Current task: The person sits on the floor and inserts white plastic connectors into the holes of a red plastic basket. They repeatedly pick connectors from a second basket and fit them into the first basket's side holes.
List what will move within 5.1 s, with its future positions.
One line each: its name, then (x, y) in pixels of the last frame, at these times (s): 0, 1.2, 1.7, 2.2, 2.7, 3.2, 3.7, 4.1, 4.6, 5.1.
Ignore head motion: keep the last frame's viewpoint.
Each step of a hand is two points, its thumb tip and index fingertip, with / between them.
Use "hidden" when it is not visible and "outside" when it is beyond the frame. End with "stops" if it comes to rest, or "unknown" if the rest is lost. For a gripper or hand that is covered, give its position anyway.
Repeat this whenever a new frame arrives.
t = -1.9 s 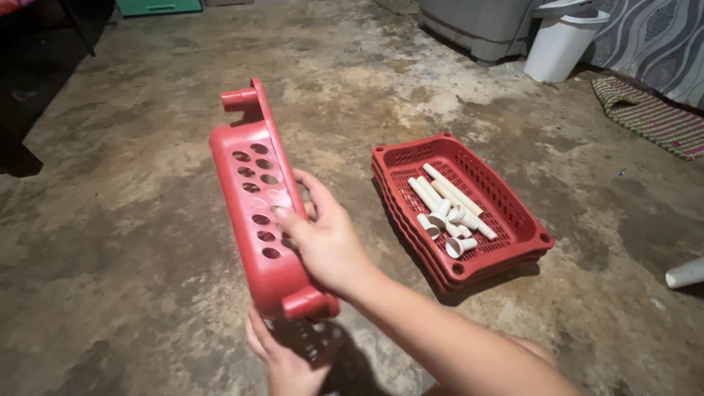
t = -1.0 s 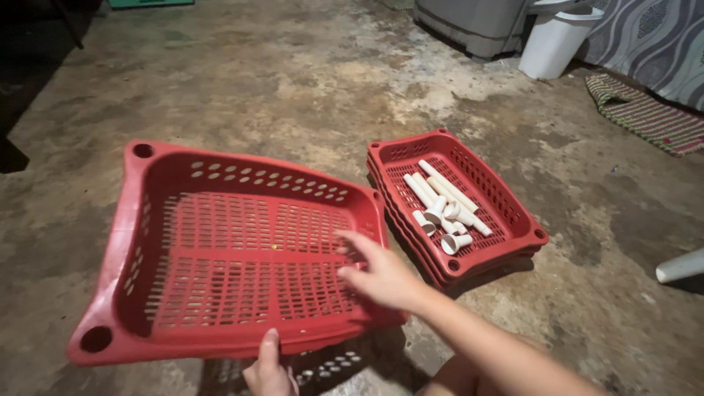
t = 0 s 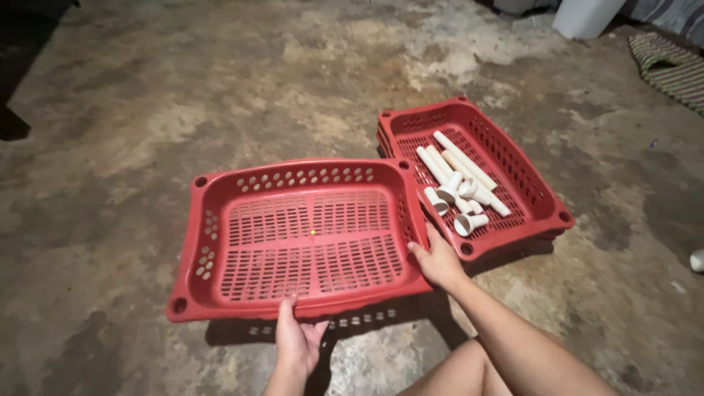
red plastic basket: (306, 242) (316, 263) (316, 261) (316, 261) (316, 261) (316, 261) (316, 261) (316, 261) (306, 253) (296, 253)
stack of red baskets holding white parts: (471, 184) (471, 184) (471, 184) (471, 184) (471, 184) (471, 184) (461, 178) stops
left hand: (292, 297)/(304, 289) (325, 325)/(294, 305) (332, 324)/(307, 325) (333, 322)/(310, 328) (332, 322)/(309, 328) (339, 331)/(318, 322) (347, 314)/(333, 302) (407, 267)/(398, 229) (400, 281)/(392, 255) (386, 290)/(381, 266)
right hand: (411, 244)/(419, 222) (374, 270)/(371, 243) (369, 288)/(360, 262) (367, 284)/(360, 264) (379, 288)/(372, 274) (420, 213)/(421, 198) (436, 213)/(443, 200) (426, 217)/(437, 203) (421, 231)/(422, 213) (423, 242)/(426, 216)

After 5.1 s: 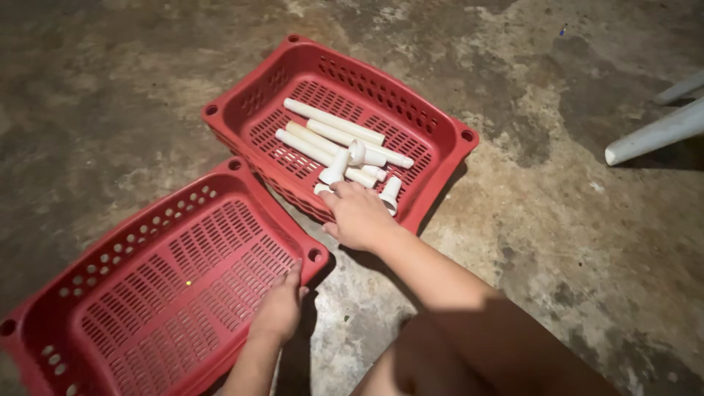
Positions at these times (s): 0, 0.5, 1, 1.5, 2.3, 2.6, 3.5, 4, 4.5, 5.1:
red plastic basket: (174, 293) (174, 298) (175, 299) (164, 292) (121, 285) (86, 286) outside outside outside outside
white flared plastic connector: (323, 190) (323, 190) (338, 198) (335, 186) (249, 211) (189, 239) outside outside outside outside
left hand: (306, 289)/(296, 260) (295, 306)/(289, 278) (297, 304)/(290, 281) (274, 281)/(271, 270) (191, 286)/(177, 256) (169, 288)/(138, 268) outside (28, 337)/outside outside outside
right hand: (326, 230)/(324, 195) (349, 195)/(351, 186) (348, 208)/(351, 189) (342, 195)/(342, 180) (250, 216)/(254, 190) (211, 230)/(212, 198) (72, 309)/(33, 246) (44, 332)/(34, 266) (19, 366)/outside outside/(67, 259)

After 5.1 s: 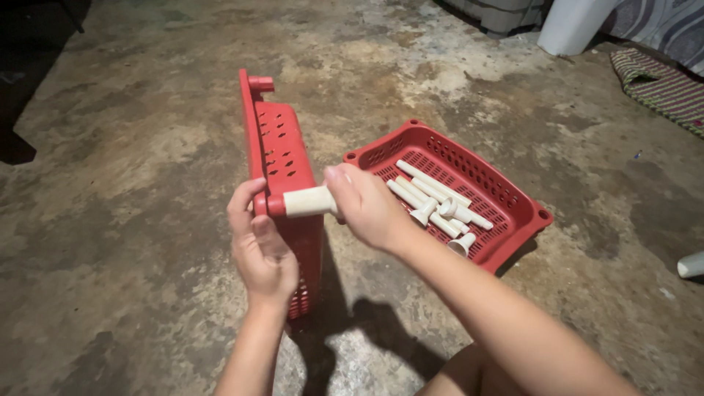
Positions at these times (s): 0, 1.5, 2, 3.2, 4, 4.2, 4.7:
left hand: (263, 221)/(260, 183) (244, 217)/(243, 181) (253, 214)/(254, 181) (254, 210)/(256, 181) (246, 211)/(247, 179) (252, 212)/(253, 181) (253, 211)/(253, 180)
right hand: (329, 171)/(333, 193) (313, 191)/(317, 175) (319, 208)/(328, 167) (321, 169)/(318, 183) (317, 173)/(321, 157) (313, 210)/(325, 172) (321, 163)/(325, 174)

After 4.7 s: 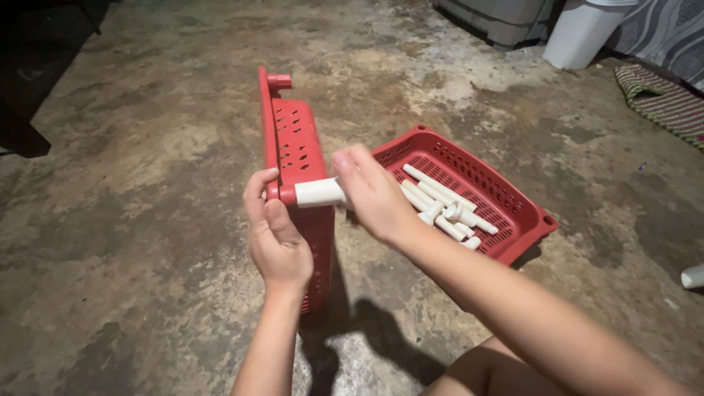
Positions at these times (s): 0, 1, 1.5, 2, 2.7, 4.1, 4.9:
left hand: (274, 201)/(273, 173) (273, 198)/(271, 172) (275, 195)/(273, 169) (271, 200)/(267, 171) (273, 199)/(269, 171) (264, 207)/(261, 181) (271, 210)/(269, 182)
right hand: (339, 159)/(340, 171) (334, 179)/(342, 166) (344, 157)/(343, 156) (333, 160)/(338, 173) (335, 166)/(342, 169) (324, 202)/(332, 174) (333, 194)/(341, 177)

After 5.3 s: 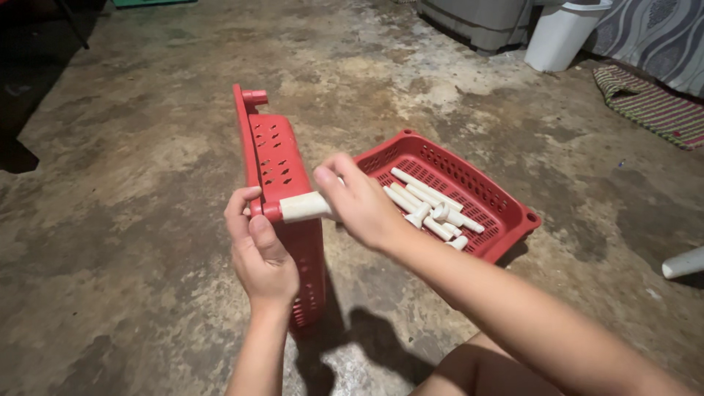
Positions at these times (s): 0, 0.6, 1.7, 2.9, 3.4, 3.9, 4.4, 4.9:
white flared plastic connector: (308, 206) (312, 206) (329, 205) (325, 208) (314, 206) (325, 205) (326, 207) (317, 203)
left hand: (257, 217)/(253, 191) (261, 214)/(259, 189) (275, 216)/(270, 189) (270, 219)/(267, 193) (267, 218)/(259, 191) (270, 218)/(264, 191) (274, 216)/(268, 191) (267, 217)/(259, 188)
right hand: (321, 175)/(324, 182) (326, 178)/(327, 197) (332, 207)/(339, 181) (330, 211)/(340, 177) (325, 174)/(331, 202) (330, 198)/(335, 183) (327, 217)/(340, 181) (333, 178)/(336, 175)

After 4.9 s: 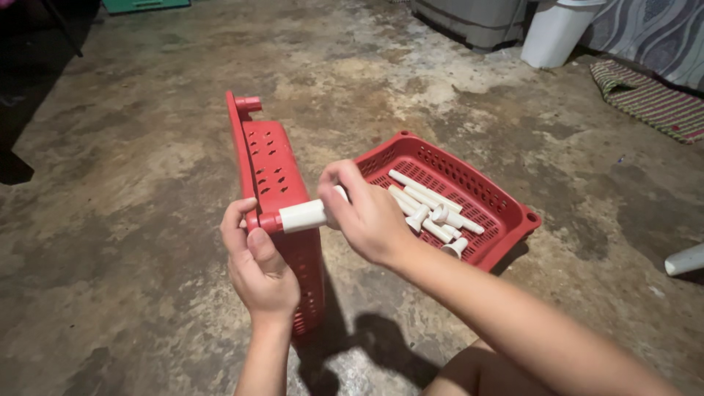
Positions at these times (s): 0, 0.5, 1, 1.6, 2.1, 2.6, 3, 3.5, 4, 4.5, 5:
red plastic basket: (276, 201) (282, 203) (288, 198) (274, 194) (282, 194) (272, 185) (253, 192) (251, 191) (244, 183) (282, 202) (281, 228)
white flared plastic connector: (309, 213) (316, 213) (327, 225) (341, 271) (341, 275) (334, 258) (325, 258) (306, 258) (304, 250) (344, 283) (351, 336)
left hand: (257, 231)/(249, 200) (250, 212)/(243, 188) (273, 148)/(269, 145) (273, 210)/(243, 180) (290, 218)/(267, 187) (283, 206)/(256, 171) (269, 211)/(243, 172) (253, 209)/(230, 169) (254, 202)/(230, 161) (287, 224)/(258, 184) (325, 295)/(289, 269)
right hand: (325, 188)/(328, 185) (334, 187)/(331, 203) (335, 214)/(335, 206) (365, 197)/(351, 190) (351, 192)/(334, 185) (353, 177)/(338, 155) (369, 151)/(352, 130) (397, 119)/(375, 99) (385, 137)/(371, 114) (307, 196)/(300, 171) (281, 258)/(299, 239)

